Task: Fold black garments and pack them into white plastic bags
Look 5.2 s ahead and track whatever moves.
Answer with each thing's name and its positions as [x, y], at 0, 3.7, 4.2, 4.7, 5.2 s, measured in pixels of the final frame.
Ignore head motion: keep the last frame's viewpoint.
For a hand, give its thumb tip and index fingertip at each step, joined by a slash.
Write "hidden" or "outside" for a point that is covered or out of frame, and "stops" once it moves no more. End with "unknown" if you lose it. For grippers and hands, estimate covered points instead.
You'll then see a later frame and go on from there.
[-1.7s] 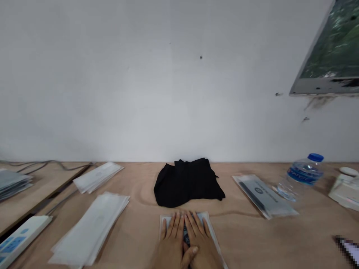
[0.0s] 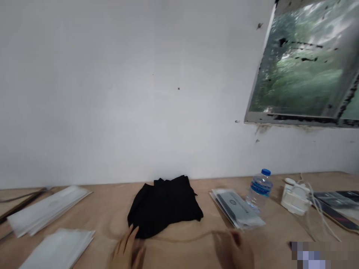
black garment: [164, 206] outside [174, 248] outside outside
left hand: [139, 241]/[141, 224] outside [89, 265]/[96, 261] outside outside

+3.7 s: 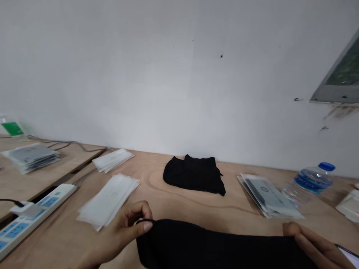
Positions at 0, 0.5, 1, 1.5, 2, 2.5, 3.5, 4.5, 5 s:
black garment: [222, 248] [206, 195] [198, 225] [189, 221] [192, 217] [196, 221] [193, 218] [195, 218] [197, 204]
left hand: [151, 224]/[146, 229] [148, 189]/[151, 188] [160, 226]/[167, 227] [179, 247]/[184, 219] [192, 228]/[188, 199] [193, 223]/[188, 199] [177, 217]/[175, 194] [171, 213]/[172, 208] [183, 189]/[181, 184]

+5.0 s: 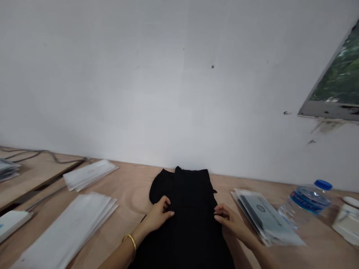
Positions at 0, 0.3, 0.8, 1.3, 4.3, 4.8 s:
black garment: [188, 235] [188, 241] [188, 246] [189, 255] outside outside
left hand: [172, 214]/[170, 208] [169, 223]/[168, 219] [167, 228]/[170, 223] [162, 226]/[170, 234] [165, 249]/[170, 243] outside
right hand: [217, 218]/[215, 214] [216, 220]/[214, 217] [221, 232]/[216, 230] [224, 233]/[218, 241] [232, 253]/[219, 242] outside

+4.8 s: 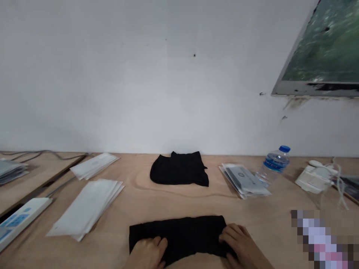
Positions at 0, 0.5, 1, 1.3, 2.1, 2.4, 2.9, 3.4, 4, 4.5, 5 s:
black garment: [182, 238] [185, 229] [187, 214] [185, 214] [183, 213] [191, 210] [200, 209] [206, 214] [200, 211] [189, 230] [189, 228]
left hand: [155, 264]/[162, 256] [152, 223]/[148, 221] [152, 200]/[152, 193] [154, 203]/[152, 202] unknown
right hand: [235, 257]/[221, 250] [222, 210]/[221, 213] [219, 198]/[221, 189] [184, 209]/[181, 205] [180, 209]/[175, 205] [192, 196]/[183, 197] [206, 201]/[204, 192] [185, 205]/[179, 197] [195, 240]/[189, 226] [197, 231]/[191, 227] [202, 215]/[201, 222]

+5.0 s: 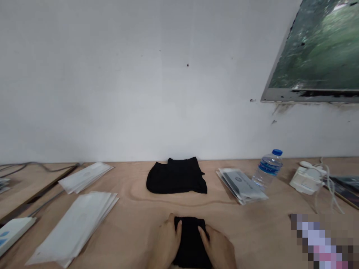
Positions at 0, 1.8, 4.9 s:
white ROCKBROS plastic bag: [74, 227] [154, 235] [179, 237]
left hand: [180, 220]/[178, 218] [176, 234]/[174, 241] unknown
right hand: [202, 226]/[202, 234] [187, 228]/[185, 221] [210, 240]/[216, 254]

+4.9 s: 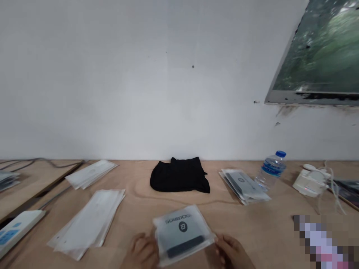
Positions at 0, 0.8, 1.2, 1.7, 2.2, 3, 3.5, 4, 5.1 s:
white ROCKBROS plastic bag: [183, 234] [182, 226] [181, 230] [206, 191] [250, 184] stops
black garment: [179, 176] [179, 176] [179, 176] [179, 176] [179, 176] [180, 171] [180, 199] [183, 235] [182, 199]
right hand: [214, 237]/[219, 251] [180, 234]/[178, 214] [188, 229]/[193, 207] [222, 193]/[221, 200] [231, 199]/[232, 203] [210, 184]/[213, 191] unknown

